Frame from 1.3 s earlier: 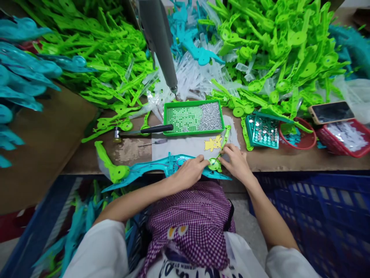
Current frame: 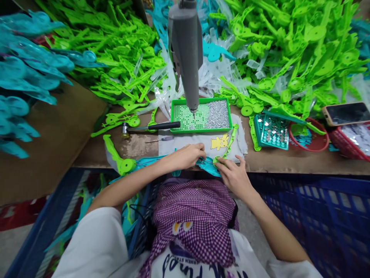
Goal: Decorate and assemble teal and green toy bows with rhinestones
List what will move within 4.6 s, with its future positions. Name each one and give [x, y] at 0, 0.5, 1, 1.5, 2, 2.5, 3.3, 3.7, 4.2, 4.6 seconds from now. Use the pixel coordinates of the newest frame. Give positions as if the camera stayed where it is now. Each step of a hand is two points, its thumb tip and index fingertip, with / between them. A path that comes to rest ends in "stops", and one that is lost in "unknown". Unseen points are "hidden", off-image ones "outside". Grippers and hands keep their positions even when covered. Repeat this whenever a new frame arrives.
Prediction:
clear plastic limb insert: hidden hidden hidden hidden hidden hidden hidden [247, 107] [222, 129] [250, 135]
left hand: [200, 158]/[205, 162] [199, 156]/[205, 163] [198, 158]/[200, 165] [200, 158]/[204, 163] [222, 153]/[223, 150] [223, 157]/[227, 149] stops
right hand: [220, 169]/[213, 165] [220, 170]/[213, 165] [220, 170]/[213, 165] [242, 157]/[236, 149] [236, 157]/[233, 154] [232, 158]/[227, 154] [214, 88]/[213, 85] [236, 104]/[240, 100] [229, 140]/[229, 133] [250, 152]/[245, 149]

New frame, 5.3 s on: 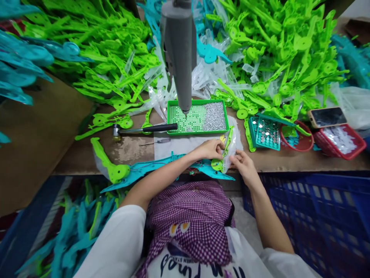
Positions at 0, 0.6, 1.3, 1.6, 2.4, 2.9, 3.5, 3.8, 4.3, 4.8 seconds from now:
green ribbed bow limb piece: [247, 132] [247, 132] [247, 132] [247, 132] [247, 132] [247, 132] [250, 125] [247, 130] [251, 143] [262, 140]
right hand: [230, 156]/[232, 150] [233, 154]/[235, 150] [236, 144]/[238, 133] [233, 140]/[228, 131] [251, 99]/[250, 101] [277, 70]/[274, 73] [247, 135]/[240, 130] [246, 145]/[240, 139] [247, 161]/[249, 153] [236, 109]/[237, 106]

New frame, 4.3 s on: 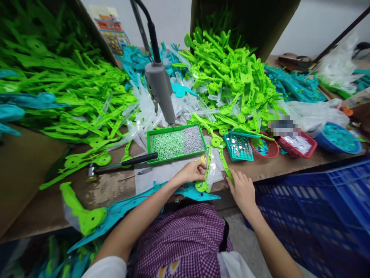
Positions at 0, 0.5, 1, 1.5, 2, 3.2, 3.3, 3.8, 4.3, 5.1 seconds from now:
green bow limb cover half: [209, 131] [209, 128] [219, 132] [232, 162] [215, 169] [208, 172] stops
green ribbed bow limb piece: [224, 162] [221, 150] stops
left hand: [206, 180]/[206, 170] [206, 180]/[206, 170] [205, 180]/[206, 170] [206, 179]/[207, 170] [211, 191]/[212, 181] [206, 184]/[206, 179] [209, 186]/[206, 179] [212, 186]/[205, 181] [208, 183]/[203, 181] [204, 182]/[203, 181]
right hand: [228, 178]/[229, 170] [210, 132]/[211, 129] [216, 130]/[218, 129] [223, 169]/[224, 167] [218, 171]/[219, 171] [211, 157]/[208, 150] [211, 157]/[208, 150] [212, 156]/[209, 146] [210, 156]/[209, 146] [209, 155]/[208, 146]

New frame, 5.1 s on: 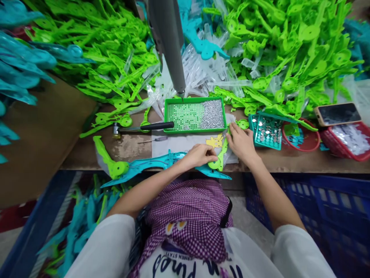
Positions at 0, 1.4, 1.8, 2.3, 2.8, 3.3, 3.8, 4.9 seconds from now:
gray electric screwdriver: [168, 40] [215, 82] [213, 87] [258, 75] [267, 92] [262, 92] [219, 90] [276, 122]
right hand: [228, 133]/[228, 124] [190, 85]/[186, 91] [193, 90]/[188, 95] [231, 83]/[215, 83] [253, 93]/[242, 94] [247, 97]/[240, 103] [207, 92]/[199, 97] [256, 125]/[234, 119]

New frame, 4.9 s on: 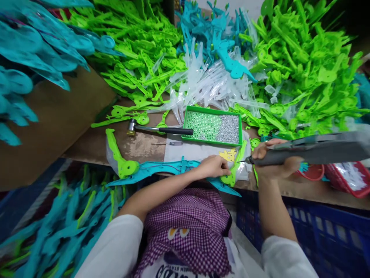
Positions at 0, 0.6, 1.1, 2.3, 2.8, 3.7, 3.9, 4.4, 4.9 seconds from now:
clear plastic limb insert: [243, 166] [243, 166] [243, 166] hidden [245, 160] stops
gray electric screwdriver: [306, 151] [289, 151] [310, 149] [310, 150] [301, 182] [287, 174] [283, 150] [259, 108] [208, 47]
left hand: [230, 173]/[227, 172] [230, 173]/[227, 172] [230, 173]/[228, 172] [230, 173]/[228, 172] [229, 172]/[228, 170] [233, 169]/[230, 168] [226, 169]/[225, 165] [195, 166]/[197, 164] [190, 179]/[193, 176]
right hand: [299, 154]/[268, 142] [282, 159]/[263, 150] [292, 151]/[265, 139] [300, 156]/[262, 140] [285, 192]/[257, 171] [266, 180]/[252, 166] [262, 162]/[252, 156] [240, 146]/[248, 135] [194, 182]/[191, 176]

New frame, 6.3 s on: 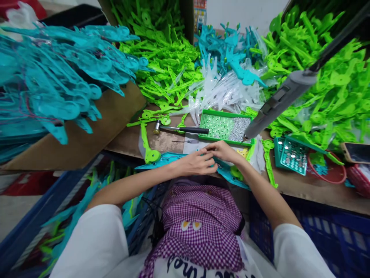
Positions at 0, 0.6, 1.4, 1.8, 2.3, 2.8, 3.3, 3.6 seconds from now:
left hand: [210, 166]/[216, 167] [208, 160]/[209, 162] [207, 161]/[205, 160] [206, 160]/[206, 157] [203, 162]/[206, 160] [207, 163]/[204, 163] stops
right hand: [208, 153]/[201, 152] [215, 151]/[208, 144] [206, 165]/[202, 162] [207, 163]/[203, 161] [208, 161]/[205, 160] stops

